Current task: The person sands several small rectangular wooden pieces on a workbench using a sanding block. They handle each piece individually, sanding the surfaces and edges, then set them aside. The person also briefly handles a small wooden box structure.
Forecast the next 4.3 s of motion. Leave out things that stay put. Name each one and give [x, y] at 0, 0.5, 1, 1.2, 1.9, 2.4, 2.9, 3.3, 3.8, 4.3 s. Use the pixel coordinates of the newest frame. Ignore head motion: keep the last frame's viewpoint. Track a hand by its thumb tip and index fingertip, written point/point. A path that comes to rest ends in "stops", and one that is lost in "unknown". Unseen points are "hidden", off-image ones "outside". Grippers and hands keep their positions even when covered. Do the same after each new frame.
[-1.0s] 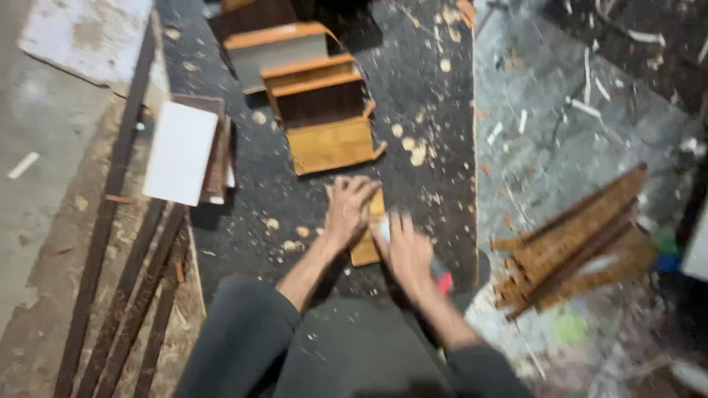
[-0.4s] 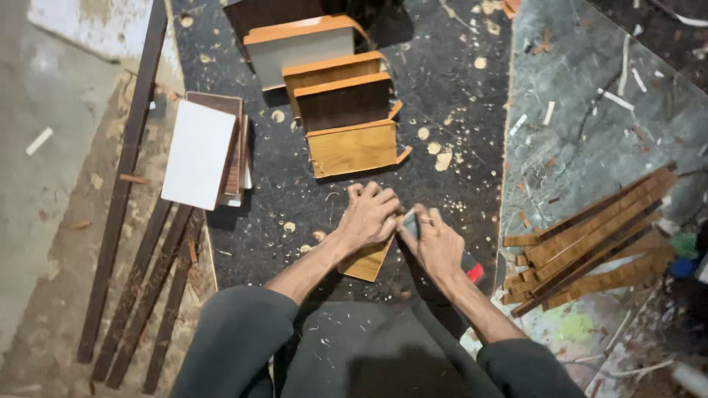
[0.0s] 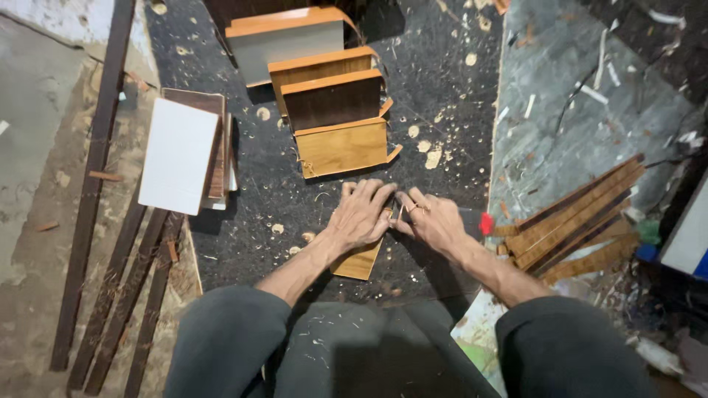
small yellow-brown wooden piece: [363, 240] [360, 244] [361, 242] [356, 252] [350, 243] [352, 235] [349, 242] [341, 240] [347, 230] [150, 183]
flat metal blade tool with red end: [445, 218] [427, 248] [422, 216] [425, 248] [429, 243] [428, 235] [429, 228] [423, 249] [467, 266] [413, 269]
left hand: [390, 218]/[393, 188] [398, 212]/[389, 207] [384, 206]/[380, 199] [413, 243]/[401, 213] [384, 226]/[360, 200] [382, 215]/[355, 191] [372, 222]/[360, 200] [378, 229]/[376, 215] [375, 265]/[379, 220] [206, 181]/[138, 176]
right hand: [392, 224]/[402, 197] [386, 229]/[405, 208] [371, 222]/[376, 192] [385, 229]/[383, 213] [386, 230]/[392, 209] [382, 218]/[387, 201] [376, 224]/[380, 199] [381, 237]/[387, 208] [468, 215]/[486, 211] [402, 253]/[425, 239]

